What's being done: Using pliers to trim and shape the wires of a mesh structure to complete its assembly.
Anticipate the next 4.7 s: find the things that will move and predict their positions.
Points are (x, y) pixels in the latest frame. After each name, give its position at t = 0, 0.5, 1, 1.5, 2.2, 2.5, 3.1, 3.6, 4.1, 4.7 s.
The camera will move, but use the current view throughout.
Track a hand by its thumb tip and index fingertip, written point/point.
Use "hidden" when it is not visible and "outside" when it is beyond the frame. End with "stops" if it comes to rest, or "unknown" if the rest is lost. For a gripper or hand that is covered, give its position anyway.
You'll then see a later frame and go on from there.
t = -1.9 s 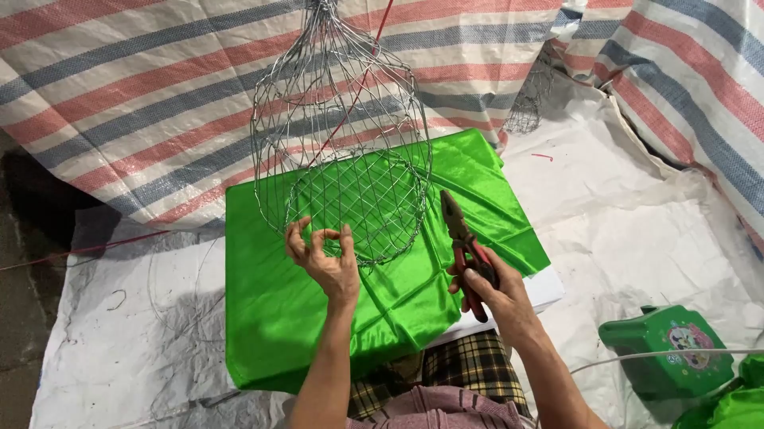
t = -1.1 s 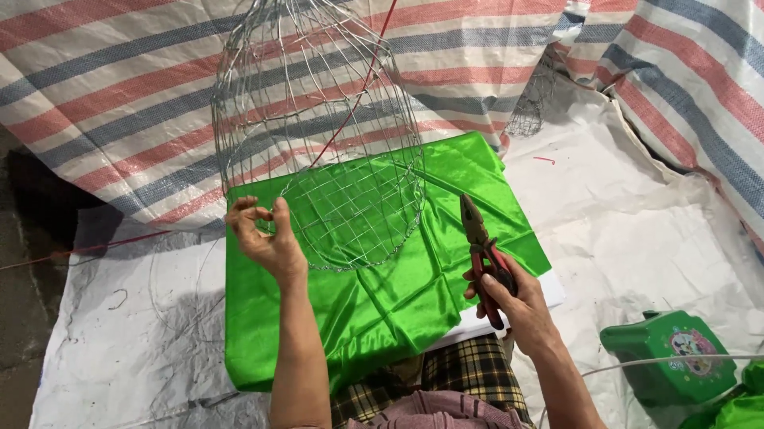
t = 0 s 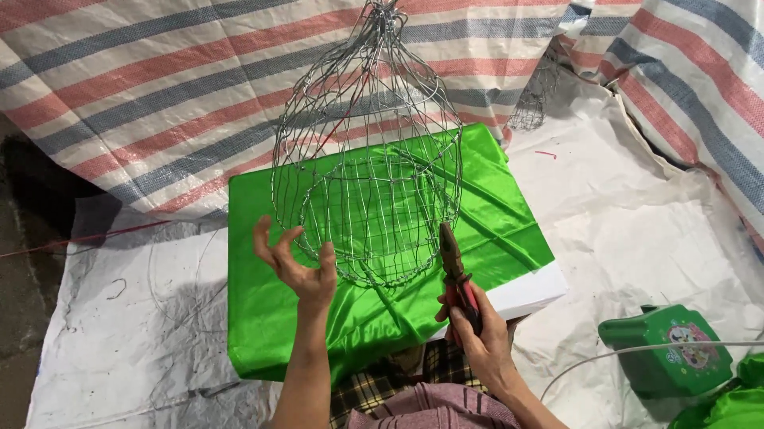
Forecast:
red and black handled pliers: (457, 274) (443, 282) (443, 281) (440, 281) (432, 287) (432, 290) (454, 289) (466, 267) (484, 255) (490, 246)
left hand: (325, 242)/(302, 231) (347, 234)/(334, 224) (346, 239)/(337, 234) (341, 238)/(333, 234) (336, 235)/(329, 234) (337, 236)/(330, 235) (338, 237)/(331, 235) (341, 239)/(333, 235) stops
right hand: (454, 315)/(452, 281) (442, 317)/(447, 280) (440, 318)/(444, 277) (441, 317)/(441, 279) (437, 322)/(431, 292) (438, 325)/(432, 292) (458, 326)/(454, 291) (466, 297)/(462, 267) (480, 285)/(482, 256) (488, 270)/(488, 246)

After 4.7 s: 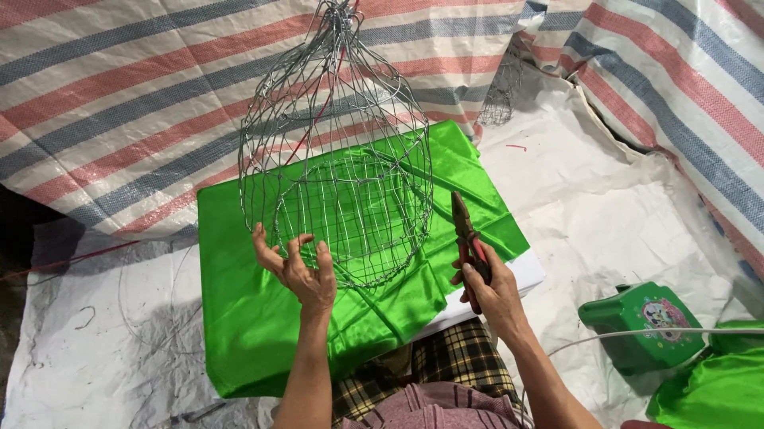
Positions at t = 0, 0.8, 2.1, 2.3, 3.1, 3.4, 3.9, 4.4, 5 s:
red and black handled pliers: (468, 242) (429, 290) (438, 276) (447, 267) (428, 278) (428, 276) (429, 275) (425, 278) (420, 291)
right hand: (468, 266)/(467, 242) (444, 319)/(427, 288) (454, 303)/(437, 284) (452, 299)/(447, 274) (450, 302)/(435, 291) (446, 301)/(427, 286) (443, 300)/(427, 288) (442, 307)/(421, 282) (445, 319)/(422, 298)

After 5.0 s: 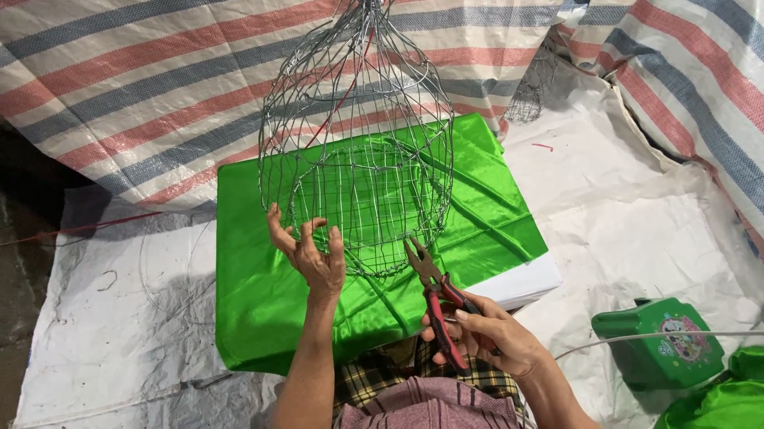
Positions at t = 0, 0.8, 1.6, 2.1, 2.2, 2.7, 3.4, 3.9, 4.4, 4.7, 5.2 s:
red and black handled pliers: (436, 286) (430, 283) (459, 259) (463, 250) (463, 249) (441, 225) (440, 211) (431, 225) (462, 226) (463, 216) (455, 203)
left hand: (334, 228)/(328, 225) (336, 228)/(329, 224) (337, 226)/(329, 224) (382, 220)/(345, 198) (388, 217)/(345, 196) (387, 212)/(352, 193) (385, 213)/(353, 195) (384, 214)/(351, 195) (383, 215)/(330, 191) (390, 179)/(367, 157) (398, 158)/(386, 158)
right hand: (459, 316)/(436, 292) (438, 314)/(426, 289) (464, 294)/(451, 266) (465, 287)/(456, 258) (463, 286)/(452, 258) (439, 256)/(433, 224) (445, 242)/(430, 218) (439, 256)/(421, 231) (465, 258)/(451, 236) (462, 248)/(454, 221) (455, 235)/(459, 199)

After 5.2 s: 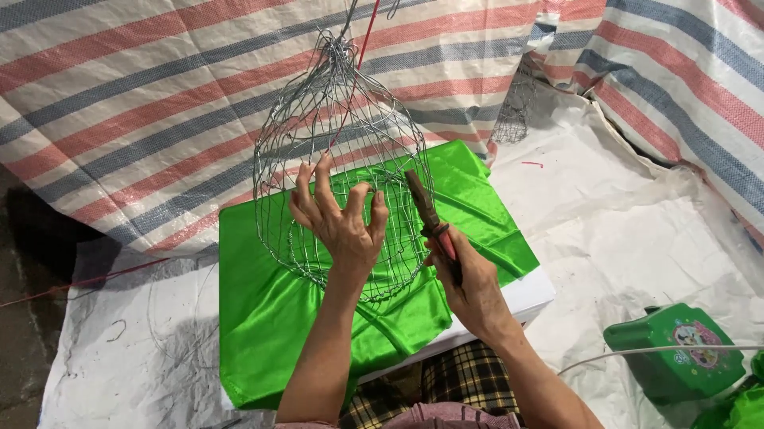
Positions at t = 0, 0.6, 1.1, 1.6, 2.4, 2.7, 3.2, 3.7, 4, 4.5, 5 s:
silver wire mesh cage: (341, 172) (340, 171) (339, 170) (341, 172) (340, 173) (341, 174) (338, 173) (336, 175) (334, 178) (335, 187) (341, 206)
red and black handled pliers: (434, 226) (429, 221) (432, 227) (431, 238) (431, 234) (433, 244) (448, 234) (466, 133) (437, 126) (454, 169) (468, 216)
left hand: (378, 189)/(367, 190) (377, 188)/(367, 189) (375, 188)/(365, 190) (377, 190)/(367, 192) (377, 190)/(367, 193) (378, 190)/(368, 193) (370, 183)/(360, 188) (355, 170)/(353, 188) (345, 171)/(344, 190) (305, 202)/(310, 219) (326, 216)/(324, 232)
right hand: (438, 257)/(438, 222) (429, 250)/(424, 219) (437, 253)/(425, 225) (448, 262)/(429, 239) (441, 258)/(428, 234) (448, 270)/(433, 247) (457, 265)/(446, 240) (453, 156)/(457, 138) (431, 146)/(435, 127) (438, 195)/(444, 174) (461, 245)/(466, 222)

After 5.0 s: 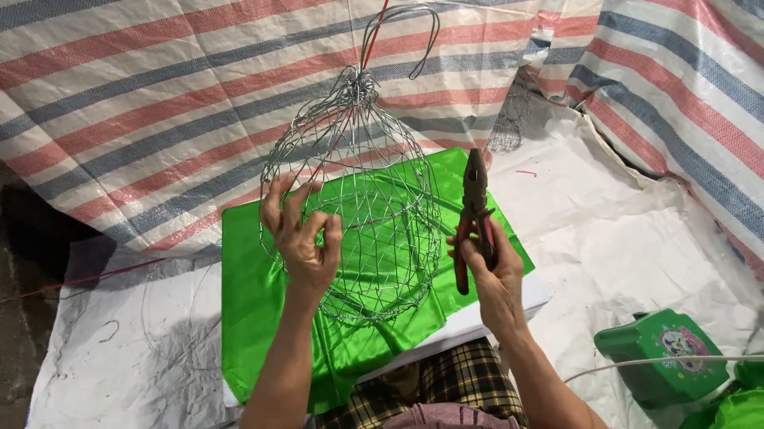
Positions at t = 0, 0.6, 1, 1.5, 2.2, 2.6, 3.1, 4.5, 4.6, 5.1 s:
red and black handled pliers: (475, 214) (438, 271) (425, 276) (420, 271) (418, 270) (419, 271) (416, 276) (423, 265) (426, 268) (436, 256)
left hand: (337, 212)/(334, 228) (380, 237)/(357, 215) (368, 230)/(356, 216) (369, 230)/(358, 215) (368, 227)/(357, 213) (369, 228)/(358, 215) (368, 229)/(358, 215) (362, 229)/(352, 216) stops
right hand: (468, 243)/(472, 220) (457, 303)/(449, 295) (447, 309)/(429, 300) (435, 304)/(420, 277) (436, 303)/(416, 268) (427, 310)/(414, 278) (429, 312)/(412, 279) (427, 300)/(423, 261) (434, 302)/(422, 274) (446, 283)/(428, 266)

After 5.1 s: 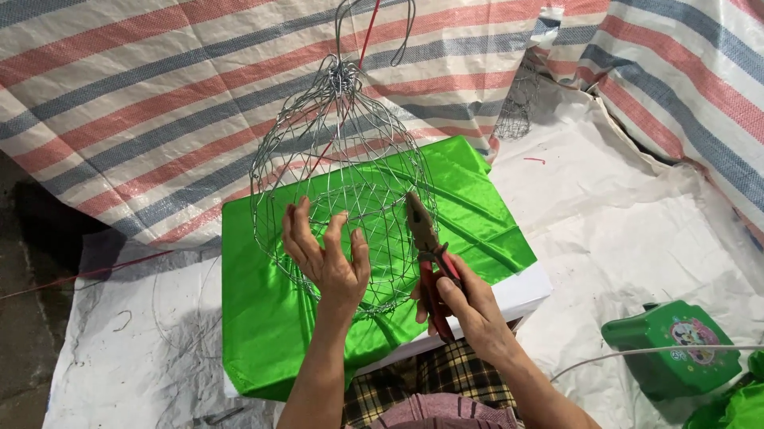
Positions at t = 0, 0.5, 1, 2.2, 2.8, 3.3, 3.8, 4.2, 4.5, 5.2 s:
red and black handled pliers: (431, 254) (447, 255) (434, 262) (426, 265) (428, 264) (426, 264) (429, 265) (436, 262) (438, 270) (428, 271)
left hand: (354, 226)/(345, 212) (356, 230)/(344, 211) (389, 235)/(342, 213) (375, 227)/(345, 215) stops
right hand: (440, 282)/(422, 264) (450, 288)/(446, 271) (448, 294)/(431, 267) (445, 297)/(429, 274) (444, 300)/(431, 275) (454, 297)/(428, 266) (454, 301)/(429, 269) (455, 297)/(435, 271) (464, 304)/(438, 273) (459, 304)/(430, 269)

